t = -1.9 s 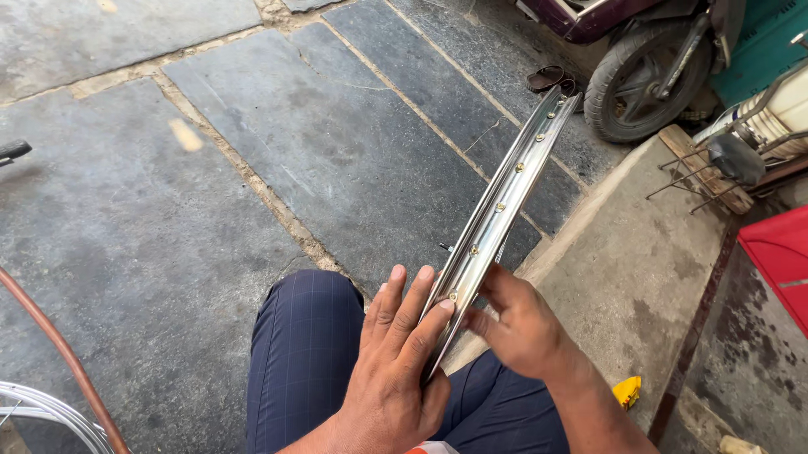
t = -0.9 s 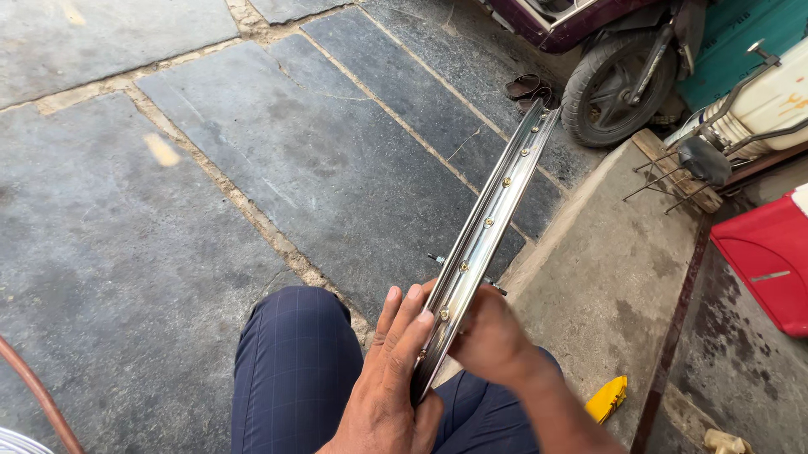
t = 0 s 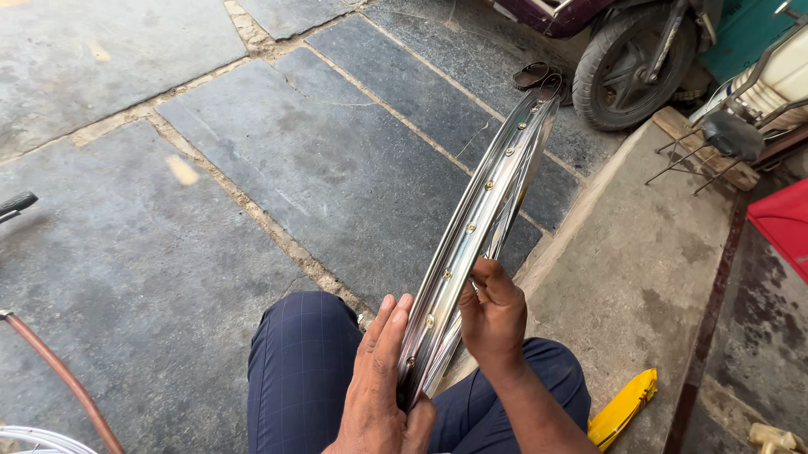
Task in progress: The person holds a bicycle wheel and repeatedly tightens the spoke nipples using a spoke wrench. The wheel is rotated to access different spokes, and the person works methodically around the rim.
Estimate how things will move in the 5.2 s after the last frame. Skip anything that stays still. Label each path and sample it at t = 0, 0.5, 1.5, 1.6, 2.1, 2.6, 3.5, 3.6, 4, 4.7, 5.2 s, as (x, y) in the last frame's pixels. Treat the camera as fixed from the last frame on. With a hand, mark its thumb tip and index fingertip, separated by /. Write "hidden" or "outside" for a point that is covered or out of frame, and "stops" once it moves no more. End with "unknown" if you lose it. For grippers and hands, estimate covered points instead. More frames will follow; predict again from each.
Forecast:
chrome spoked bicycle wheel: (477, 242) (479, 239) (482, 228) (479, 228) (468, 235) (473, 240) (467, 235) (470, 233) (481, 248) (483, 245) (493, 259)
small metal spoke wrench: (477, 286) hidden hidden hidden hidden hidden (462, 297) (474, 273) hidden hidden (542, 281)
left hand: (410, 394)/(397, 311) (413, 389)/(411, 318) (428, 322)/(429, 299) (426, 319)/(425, 299) (416, 363)/(419, 314) (414, 373)/(414, 300) (404, 382)/(396, 293) (404, 384)/(396, 299) (416, 399)/(428, 331) (427, 381)/(442, 308) (448, 388)/(457, 321)
right hand: (463, 281)/(461, 269) (433, 307)/(433, 279) (449, 299)/(426, 269) (442, 298)/(433, 263) (443, 303)/(423, 275) (408, 297)/(405, 272) (447, 283)/(460, 277) (471, 273)/(481, 266) (466, 277)/(449, 268) (450, 292)/(473, 288) (548, 289)/(555, 280)

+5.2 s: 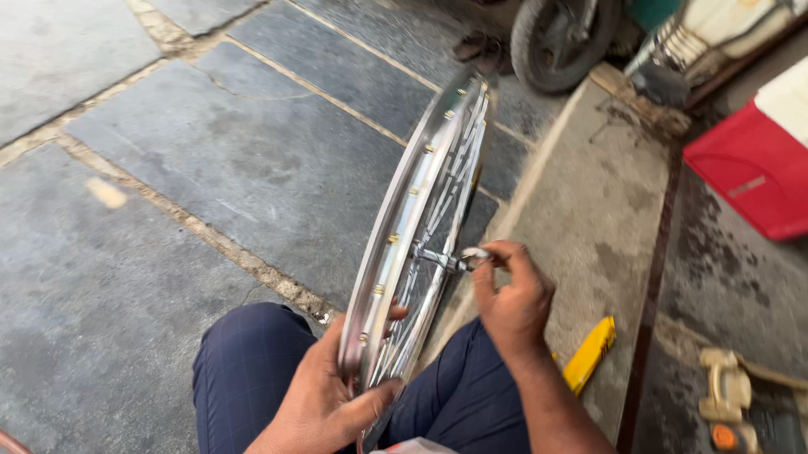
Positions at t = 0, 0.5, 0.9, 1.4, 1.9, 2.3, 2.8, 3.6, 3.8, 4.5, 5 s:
chrome spoked bicycle wheel: (417, 246) (433, 227) (441, 234) (449, 210) (463, 200) (440, 195) (448, 197) (379, 185) (355, 191) (406, 215) (398, 214)
small metal spoke wrench: (475, 257) (531, 314) (556, 340) stops
left hand: (386, 392)/(388, 320) (451, 280)/(415, 215) (413, 246)/(394, 196) (412, 249)/(375, 218) (416, 253)/(362, 241) (421, 287)/(418, 305) (410, 258)/(413, 300) (350, 219)/(337, 190) (354, 216)/(349, 192) (388, 213)/(360, 213) (349, 196)/(344, 203)
right hand: (484, 263)/(490, 252) (543, 327)/(555, 313) (420, 276)/(440, 225) (420, 254)/(445, 218) (417, 296)/(407, 309) (422, 296)/(406, 308) (396, 310)/(391, 301) (403, 265)/(408, 251) (395, 234)/(412, 189) (401, 199)/(411, 208) (419, 191)/(406, 207)

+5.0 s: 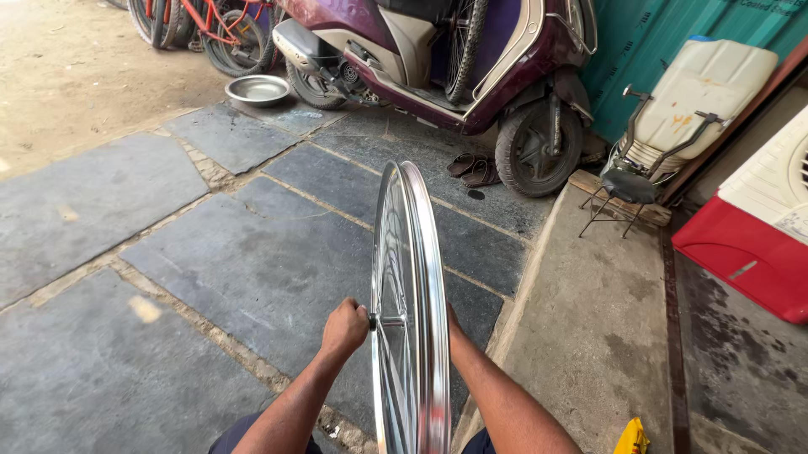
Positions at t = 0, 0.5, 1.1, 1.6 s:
left hand: (361, 305)/(357, 311) (363, 308)/(360, 313) (365, 285)/(360, 283) (406, 329)/(385, 290)
right hand: (427, 296)/(416, 311) (424, 292)/(418, 308) (420, 298)/(418, 306) (453, 319)/(462, 324)

